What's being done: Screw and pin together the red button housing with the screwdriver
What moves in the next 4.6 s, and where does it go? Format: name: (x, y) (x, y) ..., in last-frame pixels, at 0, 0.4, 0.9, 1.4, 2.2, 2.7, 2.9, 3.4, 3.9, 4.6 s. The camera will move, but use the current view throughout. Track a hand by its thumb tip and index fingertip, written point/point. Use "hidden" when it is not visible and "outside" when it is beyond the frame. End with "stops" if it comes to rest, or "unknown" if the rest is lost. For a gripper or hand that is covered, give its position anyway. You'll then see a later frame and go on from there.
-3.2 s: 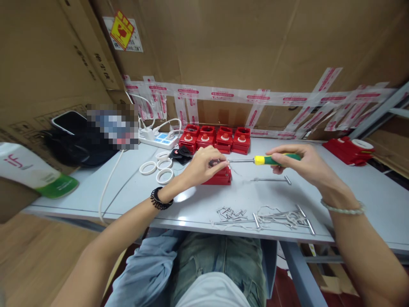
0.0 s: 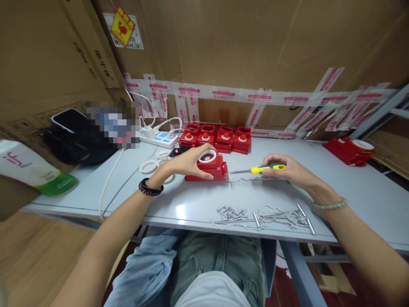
green and yellow screwdriver: (259, 171) (259, 170) (259, 171) (258, 172) (256, 175) (255, 178) (255, 178) (255, 178) (255, 178) (275, 165)
left hand: (214, 179)/(216, 154) (214, 177)/(215, 154) (213, 177)/(215, 153) (214, 178)/(216, 155) (217, 180)/(219, 159) (217, 180)/(220, 159) (216, 179)/(224, 157) (221, 182)/(228, 180) stops
right hand: (261, 172)/(264, 167) (262, 171)/(265, 167) (262, 172)/(264, 168) (261, 173)/(263, 168) (259, 174)/(263, 177) (255, 176)/(259, 182) (253, 179)/(259, 179) (256, 182)/(257, 181) (256, 185)/(260, 178) (272, 170)/(277, 170)

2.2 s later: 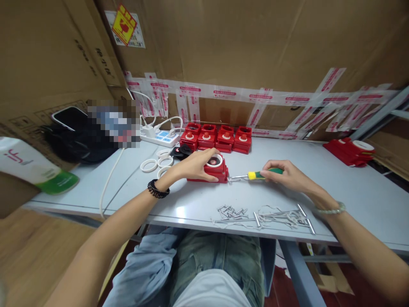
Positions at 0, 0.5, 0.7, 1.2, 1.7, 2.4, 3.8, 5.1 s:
green and yellow screwdriver: (256, 175) (255, 177) (255, 177) (255, 177) (255, 177) (275, 165) (278, 154) (210, 144)
red button housing with white ring: (210, 170) (210, 170) (211, 170) (212, 171) (212, 171) (212, 170) (244, 173) (243, 171)
left hand: (218, 180)/(220, 158) (217, 179)/(220, 158) (216, 179)/(225, 157) (221, 181)/(229, 180) (222, 180)/(227, 179) (223, 183)/(228, 178) (260, 186)/(262, 183) (213, 136)/(209, 143)
right hand: (259, 174)/(263, 177) (256, 176)/(260, 182) (254, 179)/(259, 179) (257, 181)/(257, 180) (256, 185)/(261, 177) (273, 169)/(277, 170) (272, 162)/(278, 162) (253, 182)/(244, 159)

